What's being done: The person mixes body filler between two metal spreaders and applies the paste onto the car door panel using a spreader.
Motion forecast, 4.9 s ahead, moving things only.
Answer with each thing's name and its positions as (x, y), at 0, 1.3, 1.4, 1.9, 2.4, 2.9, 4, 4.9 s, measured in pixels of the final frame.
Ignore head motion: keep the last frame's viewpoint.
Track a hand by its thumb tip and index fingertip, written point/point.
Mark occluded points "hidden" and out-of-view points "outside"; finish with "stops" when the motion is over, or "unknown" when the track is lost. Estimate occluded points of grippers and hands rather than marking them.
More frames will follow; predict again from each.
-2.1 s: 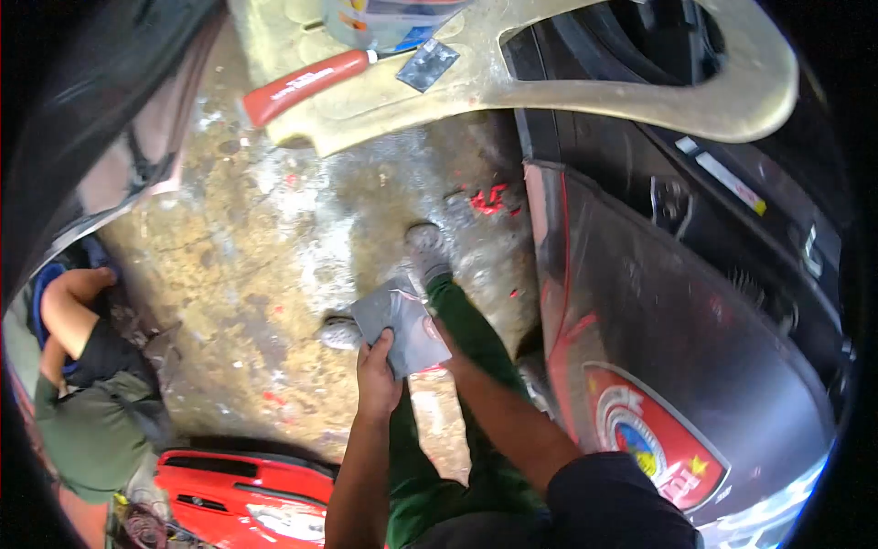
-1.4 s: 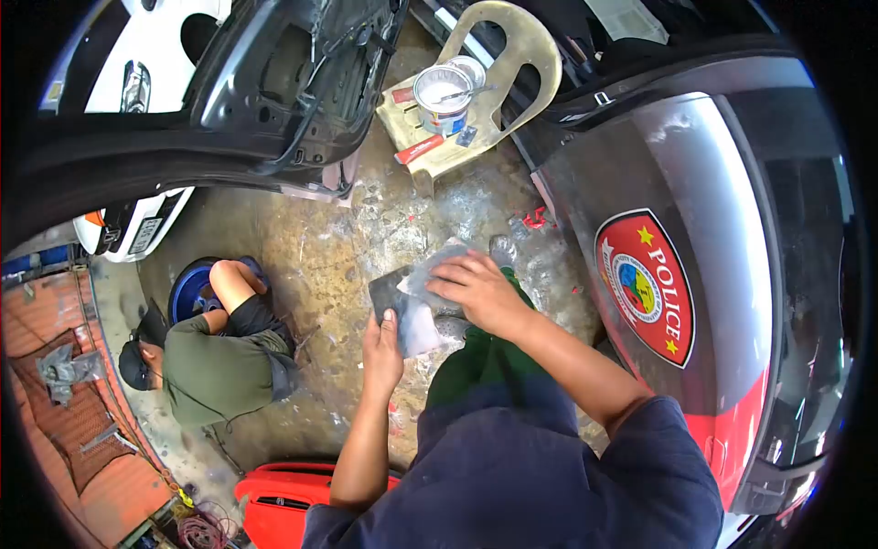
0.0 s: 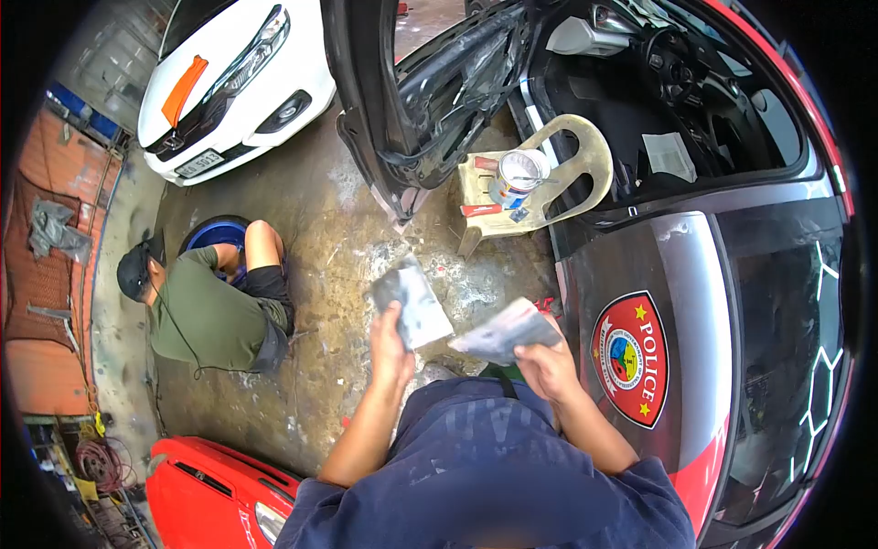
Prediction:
shiny metal spreader: (412, 305) (289, 357) (272, 342) (216, 202) (231, 118) (259, 49) outside outside
dull grey metal spreader: (505, 334) (468, 295) (492, 285) (483, 292) (448, 256) (343, 238) (317, 162) (348, 8)
left hand: (398, 303)/(403, 294) (269, 364)/(279, 350) (243, 350)/(261, 334) (199, 206)/(211, 203) (218, 119)/(228, 118) (253, 46)/(263, 47) outside outside
right hand: (520, 352)/(521, 323) (467, 282)/(472, 269) (493, 276)/(498, 263) (484, 296)/(482, 290) (439, 283)/(445, 281) (331, 242)/(344, 245) (310, 157)/(315, 165) (344, 7)/outside

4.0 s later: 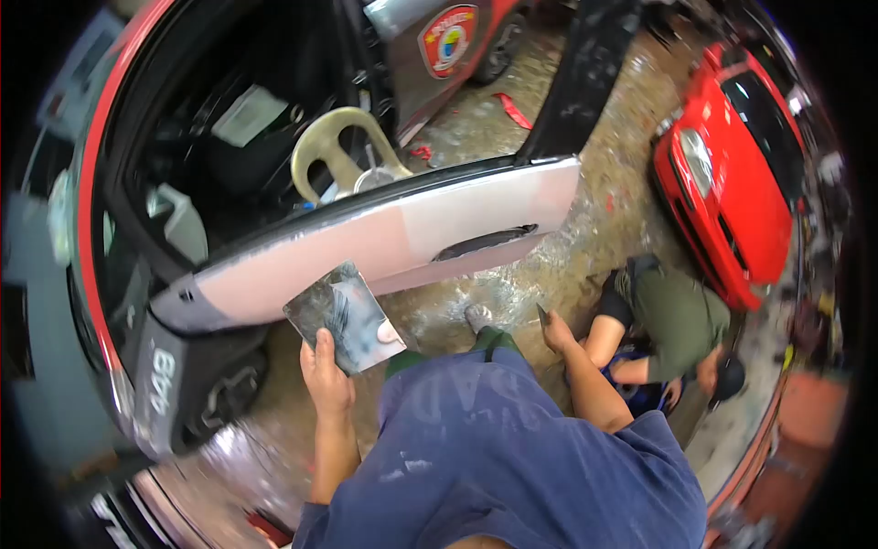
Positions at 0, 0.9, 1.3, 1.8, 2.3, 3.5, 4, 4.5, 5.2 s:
shiny metal spreader: (343, 317) (428, 314) (376, 192) hidden hidden (429, 324) (428, 313) (431, 310) (468, 312)
dull grey metal spreader: (543, 316) (456, 360) (540, 377) (549, 316) (534, 301) (507, 299) (507, 271) (516, 288) (506, 319)
left hand: (324, 330)/(325, 309) (417, 328)/(426, 301) (361, 187)/(370, 175) (378, 190)/(371, 153) (388, 193)/(371, 166) (432, 325)/(424, 310) (427, 313)/(425, 300) (429, 309)/(427, 299) (464, 314)/(461, 304)
right hand: (548, 325)/(547, 316) (445, 392)/(433, 368) (553, 394)/(557, 364) (557, 325)/(558, 313) (556, 318)/(544, 295) (513, 302)/(511, 294) (509, 271)/(509, 265) (519, 290)/(517, 284) (503, 328)/(508, 316)

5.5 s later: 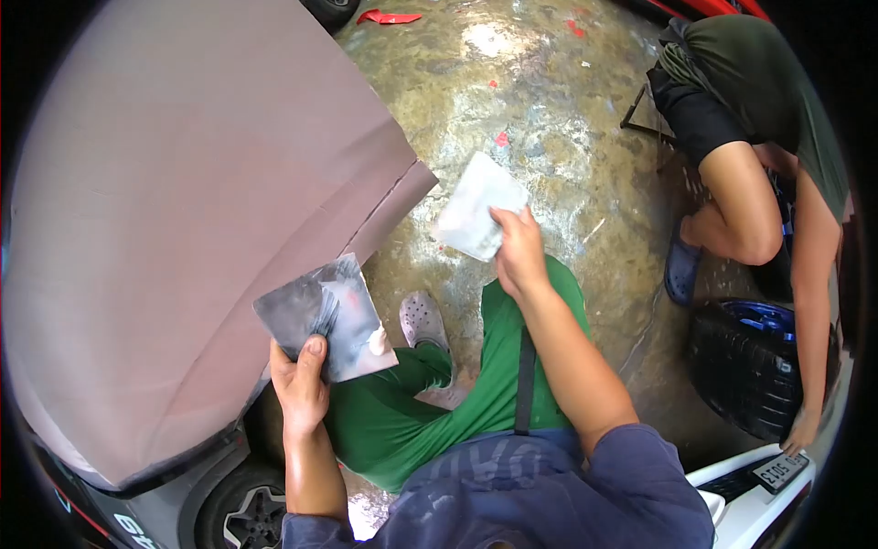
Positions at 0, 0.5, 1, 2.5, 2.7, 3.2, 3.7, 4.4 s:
shiny metal spreader: (327, 320) (314, 319) hidden hidden hidden hidden (67, 362) (206, 316)
dull grey metal spreader: (481, 207) (434, 173) (427, 174) (423, 178) (430, 154) (452, 178) (497, 195) (464, 265)
right hand: (496, 206)/(492, 192) (443, 164)/(447, 171) (441, 167)/(439, 178) (438, 163)/(440, 155) (427, 169)/(435, 159) (465, 171)/(465, 161) (518, 252)/(508, 210) (479, 302)/(462, 251)

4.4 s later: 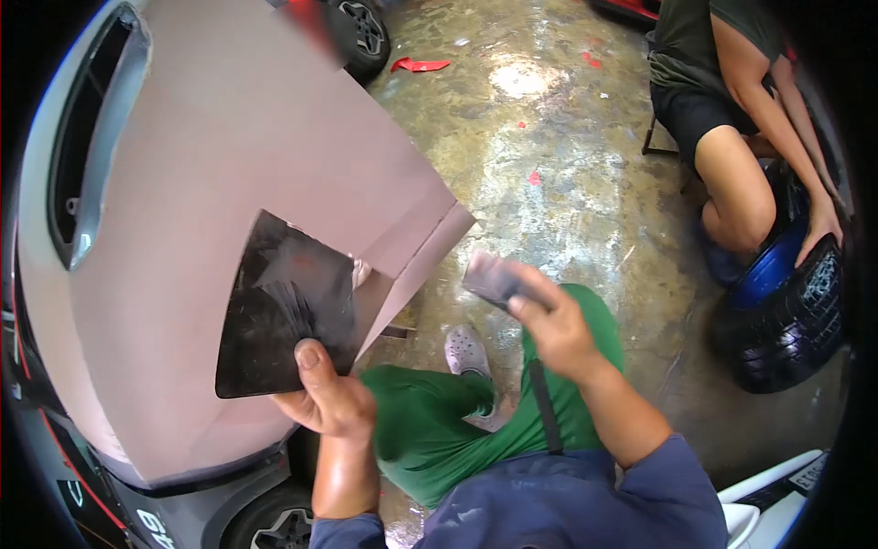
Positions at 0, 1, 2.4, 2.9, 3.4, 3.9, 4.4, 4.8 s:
shiny metal spreader: (295, 310) (405, 337) (408, 338) (412, 335) (409, 337) (418, 307) (458, 234) (437, 316)
dull grey metal spreader: (499, 281) (493, 210) (489, 219) (494, 226) (500, 224) (520, 235) (504, 268) (497, 219)
left hand: (303, 344)/(269, 308) (401, 341)/(395, 343) (402, 342)/(396, 345) (406, 340)/(402, 340) (405, 341)/(400, 342) (414, 312)/(411, 313) (455, 254)/(447, 236) (430, 330)/(425, 315)
right hand: (513, 312)/(497, 270) (485, 245)/(474, 223) (480, 252)/(471, 234) (484, 258)/(476, 239) (489, 258)/(485, 238) (510, 263)/(507, 238) (507, 312)/(493, 278) (492, 255)/(480, 235)

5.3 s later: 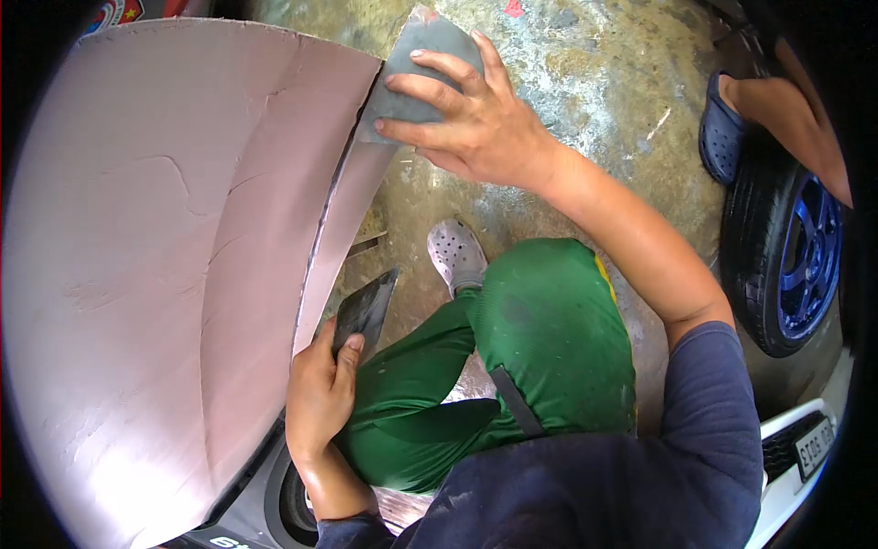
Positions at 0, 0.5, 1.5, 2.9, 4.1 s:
shiny metal spreader: (364, 316) (379, 322) (380, 313) (382, 315) (419, 227)
dull grey metal spreader: (420, 80) (467, 102) (445, 83) (422, 85) (562, 353)
left hand: (358, 337)/(341, 320) (371, 347)/(354, 326) (373, 340)/(354, 320) (373, 342)/(357, 322) (391, 234)/(414, 168)
right hand: (430, 150)/(391, 134) (464, 157)/(439, 141) (443, 155)/(413, 129) (428, 155)/(391, 135) (570, 359)/(523, 424)

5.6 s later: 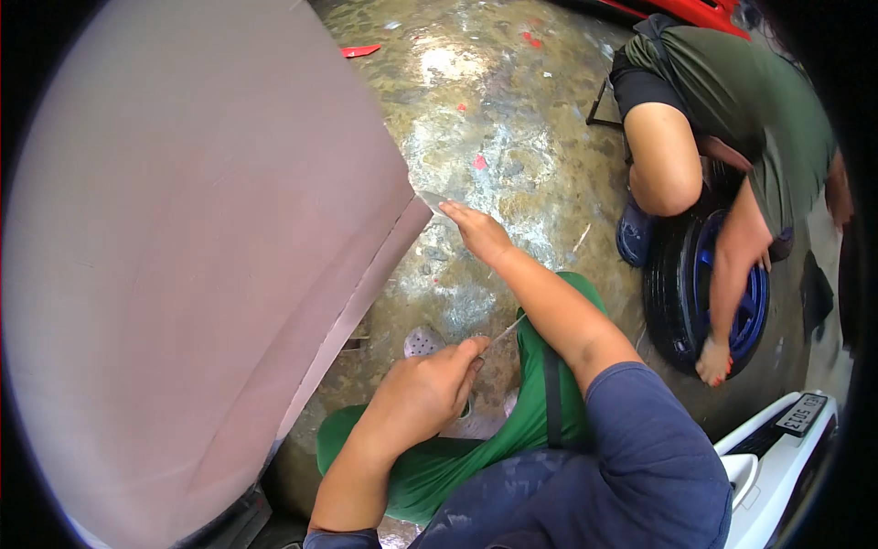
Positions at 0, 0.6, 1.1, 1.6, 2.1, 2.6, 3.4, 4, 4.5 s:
shiny metal spreader: (497, 338) (460, 250) (459, 202) (470, 190) (474, 226) (481, 244) (515, 264) stops
dull grey metal spreader: (434, 202) (519, 216) (560, 214) (565, 223) (567, 207) (581, 207) (539, 185) (539, 187) (533, 183)
left hand: (475, 369)/(481, 345) (453, 261)/(437, 257) (444, 196)/(454, 192) (453, 181)/(455, 172) (451, 214)/(452, 203) (468, 239)/(464, 219) (504, 263)/(492, 233) (502, 265)/(489, 233) (507, 272)/(496, 245)
right hand: (460, 221)/(444, 206) (543, 204)/(535, 195) (561, 256)/(567, 214) (566, 245)/(561, 210) (567, 219)/(569, 200) (604, 205)/(584, 189) (682, 293)/(680, 284) (695, 308)/(695, 296) (713, 345)/(713, 346)

